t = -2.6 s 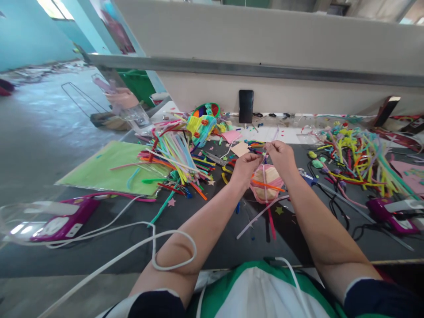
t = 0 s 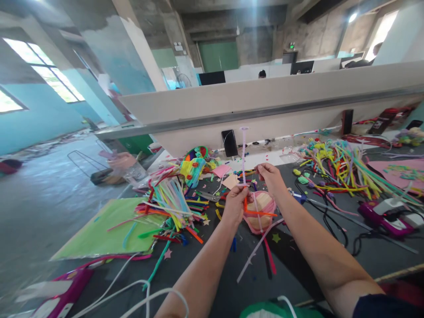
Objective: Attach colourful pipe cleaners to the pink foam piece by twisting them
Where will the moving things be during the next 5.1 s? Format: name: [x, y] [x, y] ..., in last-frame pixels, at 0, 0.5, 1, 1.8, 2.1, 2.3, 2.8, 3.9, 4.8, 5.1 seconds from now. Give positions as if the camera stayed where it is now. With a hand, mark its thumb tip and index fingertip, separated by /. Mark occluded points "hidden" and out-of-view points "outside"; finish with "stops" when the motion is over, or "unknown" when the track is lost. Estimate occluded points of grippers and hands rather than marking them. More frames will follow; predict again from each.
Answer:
lilac pipe cleaner stick with orange end: [244, 170] [244, 171] [245, 171] [247, 172] [246, 172] [243, 173] [242, 173] [246, 177] [247, 177] [250, 177]

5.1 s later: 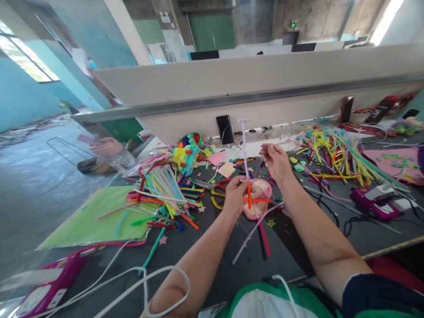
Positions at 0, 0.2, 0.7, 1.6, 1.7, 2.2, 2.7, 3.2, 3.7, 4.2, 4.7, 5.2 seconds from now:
lilac pipe cleaner stick with orange end: [246, 164] [247, 165] [246, 165] [244, 164] [243, 164] [241, 163] [242, 163] [245, 163] [242, 162] [237, 160] [247, 158] [250, 161]
left hand: [250, 180]/[247, 180] [250, 180]/[247, 180] [249, 180]/[247, 180] [248, 179]/[245, 179] [248, 179]/[245, 179] [244, 178]/[243, 178] [246, 178]/[244, 179] [248, 180]/[246, 180] [246, 178]/[245, 178] [244, 176]/[242, 175] [238, 171]/[237, 172] [262, 145]/[266, 147]
right hand: [269, 146]/[263, 147] [267, 147]/[263, 150] [266, 146]/[260, 152] [262, 150]/[255, 157] [261, 150]/[255, 157] [257, 157]/[255, 157] [257, 160]/[255, 159] [259, 161]/[260, 159] [265, 151]/[258, 150] [248, 166]/[239, 164] [259, 158]/[250, 154] [260, 157]/[249, 154]

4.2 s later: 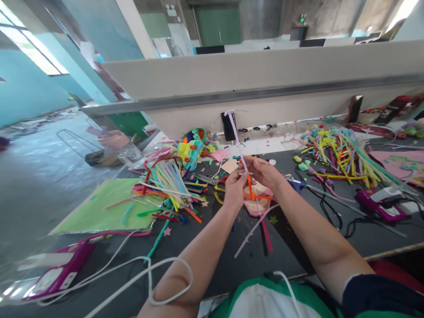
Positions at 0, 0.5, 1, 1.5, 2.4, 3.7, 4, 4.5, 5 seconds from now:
lilac pipe cleaner stick with orange end: [242, 156] [252, 154] [255, 157] [258, 160] [260, 165] [266, 140] [258, 145] [249, 149] [247, 153]
left hand: [249, 172]/[247, 172] [242, 167]/[241, 168] [268, 141]/[272, 144] [265, 145]/[263, 149] [258, 155]/[257, 160] [243, 143]/[236, 135] [270, 166]/[265, 162] [259, 168]/[255, 166] [259, 170]/[254, 168]
right hand: [253, 162]/[244, 160] [264, 155]/[255, 150] [266, 154]/[254, 151] [262, 155]/[254, 155] [260, 160]/[258, 165] [277, 144]/[273, 145] [269, 149]/[264, 144] [262, 150]/[256, 148] [258, 155]/[255, 153]

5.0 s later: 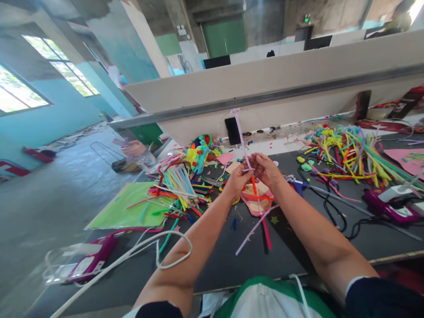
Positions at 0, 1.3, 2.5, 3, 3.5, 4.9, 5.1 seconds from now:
lilac pipe cleaner stick with orange end: [246, 155] [263, 146] [263, 172] [275, 173] [264, 178] [265, 200] [258, 206]
left hand: [256, 171]/[253, 169] [245, 182]/[248, 181] [234, 158]/[237, 156] [232, 155]/[233, 152] [238, 158]/[237, 153] [246, 170]/[244, 173] [243, 167]/[242, 168]
right hand: [256, 157]/[253, 155] [272, 147]/[272, 147] [272, 171]/[271, 170] [280, 165]/[276, 164] [270, 172]/[266, 169] [273, 156]/[266, 149] [267, 155]/[260, 155]

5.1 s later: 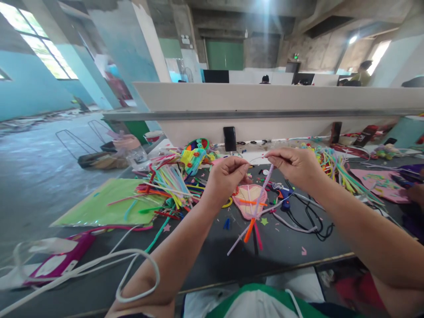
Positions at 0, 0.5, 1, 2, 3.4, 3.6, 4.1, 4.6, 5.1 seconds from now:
lilac pipe cleaner stick with orange end: [260, 198] [251, 209] [247, 213] [245, 219] [252, 207] [250, 208] [249, 212] [250, 213] [252, 216]
left hand: [252, 166]/[249, 167] [244, 172]/[248, 169] [245, 173]/[248, 170] [241, 175]/[241, 176] [250, 170]/[247, 170] [244, 167]/[240, 169] [236, 156]/[240, 160] [250, 167]/[248, 170] [248, 167]/[251, 168]
right hand: [270, 159]/[264, 159] [265, 166]/[261, 171] [261, 170]/[260, 178] [257, 175]/[259, 183] [257, 148]/[249, 148] [261, 159]/[256, 153] [256, 170]/[257, 162] [255, 171]/[257, 167] [259, 170]/[257, 171]

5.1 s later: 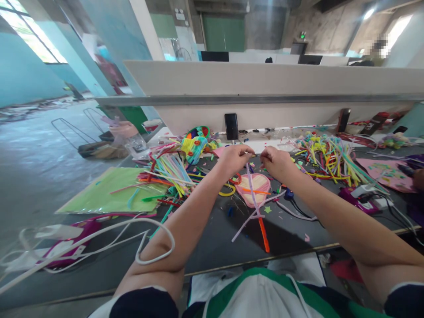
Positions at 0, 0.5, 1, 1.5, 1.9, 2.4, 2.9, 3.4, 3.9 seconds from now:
lilac pipe cleaner stick with orange end: [256, 205] [255, 208] [254, 203] [256, 205] [257, 204] [258, 208] [259, 207] [260, 190] [259, 187]
left hand: [252, 155]/[255, 156] [251, 158]/[257, 157] [248, 155]/[251, 154] [243, 149]/[247, 153] [248, 160]/[250, 157] [251, 161]/[253, 160] [250, 156]/[253, 158] [246, 152]/[247, 153] [242, 153]/[243, 152]
right hand: [263, 158]/[261, 160] [264, 159]/[261, 160] [267, 151]/[265, 155] [264, 163]/[264, 163] [265, 166]/[265, 164] [268, 162]/[267, 164] [264, 166]/[264, 165] [265, 153]/[265, 151] [263, 150]/[262, 150]

